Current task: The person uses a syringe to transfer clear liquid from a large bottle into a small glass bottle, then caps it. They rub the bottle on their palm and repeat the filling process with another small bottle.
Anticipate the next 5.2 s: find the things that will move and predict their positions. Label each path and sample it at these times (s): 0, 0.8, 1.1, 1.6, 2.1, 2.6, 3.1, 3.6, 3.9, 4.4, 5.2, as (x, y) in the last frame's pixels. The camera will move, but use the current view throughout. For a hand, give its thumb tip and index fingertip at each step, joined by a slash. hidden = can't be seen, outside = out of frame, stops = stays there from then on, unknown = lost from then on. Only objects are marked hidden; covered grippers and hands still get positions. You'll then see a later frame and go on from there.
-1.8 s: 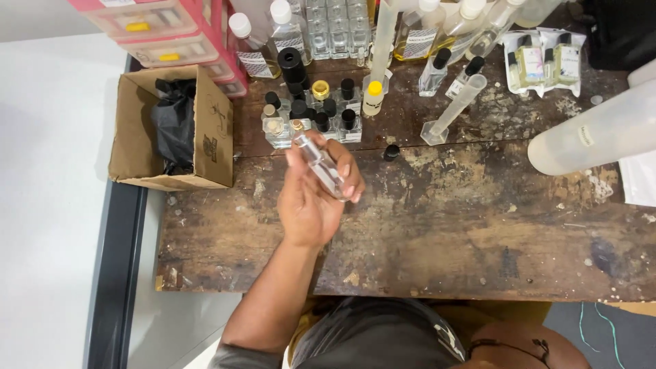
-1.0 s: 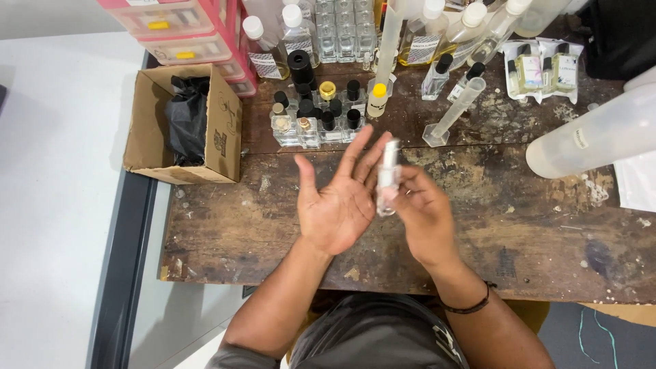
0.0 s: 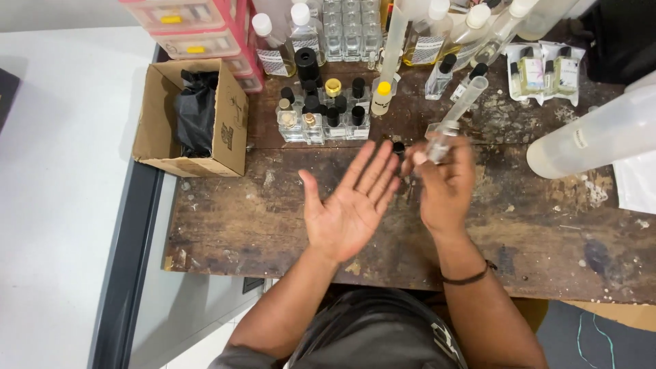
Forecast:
small clear glass bottle: (440, 147) (347, 207) (340, 204) (409, 188) (315, 188) (391, 196) (513, 205) (470, 178) (391, 149) (366, 154) (348, 153)
silver spray pump with dip tube: (450, 127) hidden hidden hidden hidden hidden hidden hidden (393, 130) (367, 126) (348, 135)
left hand: (295, 174)/(373, 142) (269, 126)/(341, 104) (269, 124)/(338, 104) (268, 127)/(338, 108) (282, 132)/(354, 115) (279, 130)/(350, 116) (285, 128)/(351, 118) (280, 130)/(352, 116) (281, 129)/(350, 117) (286, 131)/(349, 116) (290, 130)/(348, 122)
right hand: (419, 151)/(431, 132) (337, 188)/(338, 213) (332, 187)/(332, 212) (403, 174)/(403, 198) (309, 162)/(311, 194) (386, 177)/(382, 201) (533, 199)/(502, 220) (493, 159)/(461, 191) (402, 121)/(386, 156) (384, 110)/(347, 148) (349, 119)/(338, 152)

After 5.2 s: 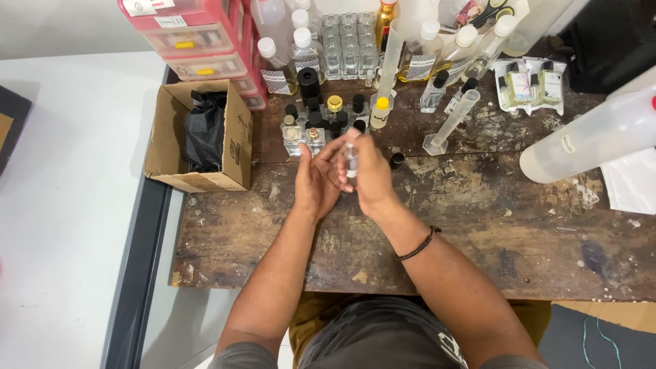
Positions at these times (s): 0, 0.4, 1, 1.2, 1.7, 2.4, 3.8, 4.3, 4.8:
small clear glass bottle: (352, 165) (323, 208) (468, 202) (471, 214) (344, 204) (396, 168) (378, 171) (384, 173) (392, 169)
silver spray pump with dip tube: (351, 148) hidden hidden hidden hidden (402, 151) (379, 146) (388, 151) (398, 153)
left hand: (296, 145)/(349, 136) (293, 144)/(353, 131) (291, 146)/(351, 133) (293, 146)/(353, 135) (294, 145)/(354, 134) (292, 145)/(352, 134) (302, 146)/(357, 136) (313, 148)/(363, 139) (316, 149)/(366, 140)
right hand: (351, 133)/(342, 164) (312, 189)/(317, 215) (487, 188)/(458, 221) (502, 204)/(462, 232) (337, 180)/(335, 210) (409, 142)/(388, 167) (388, 135)/(360, 163) (399, 139)/(372, 172) (405, 140)/(383, 167)

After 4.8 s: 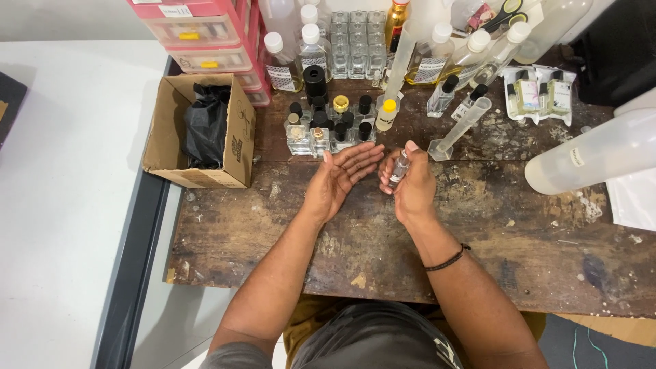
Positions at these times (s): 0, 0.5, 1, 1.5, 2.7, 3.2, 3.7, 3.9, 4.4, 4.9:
small clear glass bottle: (398, 172) (403, 163) (430, 171) (430, 190) (433, 188) (374, 206) (403, 189) (398, 197) (374, 190) (347, 176)
silver spray pump with dip tube: (404, 157) (413, 146) (442, 158) hidden hidden hidden (407, 169) (401, 180) (370, 165) (344, 158)
left hand: (321, 149)/(373, 142) (319, 148)/(371, 141) (323, 148)/(375, 143) (324, 149)/(375, 143) (323, 147)/(375, 143) (322, 146)/(373, 141) (364, 167)/(381, 148) (380, 180)/(389, 158) (367, 170)/(378, 164) (335, 155)/(357, 168)
right hand: (412, 144)/(388, 170) (423, 134)/(395, 157) (454, 149)/(423, 167) (437, 167)/(419, 192) (441, 169)/(428, 196) (364, 192)/(366, 215) (386, 201)/(384, 185) (380, 211)/(382, 196) (379, 195)/(363, 193) (404, 185)/(373, 189)

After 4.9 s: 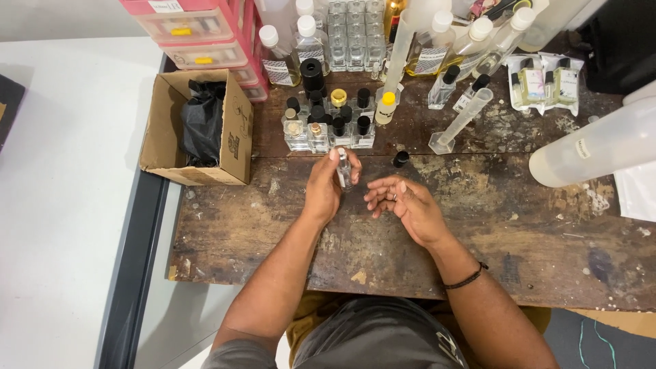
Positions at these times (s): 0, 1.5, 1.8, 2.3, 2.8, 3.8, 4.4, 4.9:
small clear glass bottle: (344, 172) hidden hidden hidden hidden (342, 168) (331, 180) hidden
silver spray pump with dip tube: (341, 154) hidden hidden hidden hidden (330, 146) (329, 172) hidden
left hand: (332, 151)/(355, 163) (329, 171)/(329, 187) (336, 175)/(329, 190) (347, 181)/(334, 199) (348, 185)/(338, 203) (330, 153)/(344, 150) (322, 160)/(340, 180) (337, 185)/(338, 200)
right hand: (402, 181)/(371, 185) (479, 176)/(445, 153) (477, 177)/(443, 154) (480, 174)/(449, 151) (476, 173)/(446, 151) (463, 172)/(431, 153) (462, 171)/(428, 153) (470, 173)/(437, 153)

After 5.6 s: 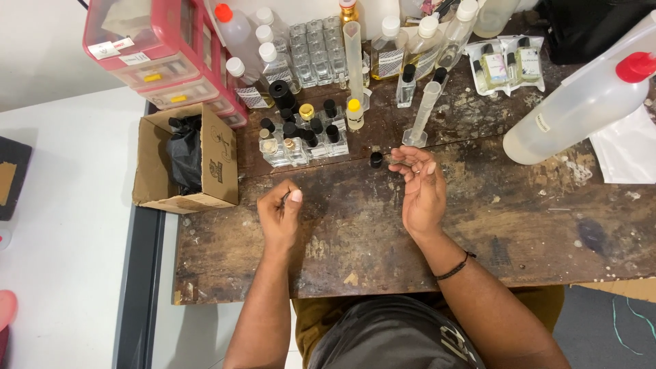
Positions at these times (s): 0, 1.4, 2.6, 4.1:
small clear glass bottle: hidden hidden (313, 178) (319, 194)
left hand: (298, 192)/(298, 208) (309, 181)/(315, 197) (308, 172)/(324, 184) (344, 194)/(326, 202)

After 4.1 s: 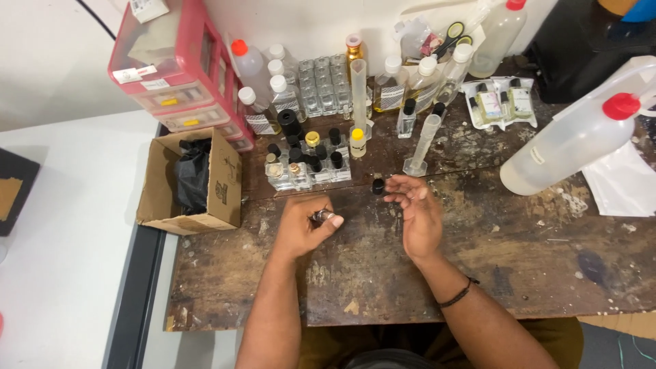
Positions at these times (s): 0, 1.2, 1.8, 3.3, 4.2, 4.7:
small clear glass bottle: (319, 216) (368, 216) (349, 226) (323, 191) stops
silver spray pump with dip tube: (327, 215) (390, 210) (370, 209) (397, 186) (393, 182) (389, 188)
left hand: (343, 218)/(325, 225) (375, 226)/(374, 213) (355, 209)/(362, 226) (344, 187)/(338, 192) stops
right hand: (426, 186)/(395, 177) (369, 204)/(387, 223) (366, 213)/(359, 207) (395, 189)/(392, 177) (407, 181)/(391, 173) (400, 190)/(390, 181)

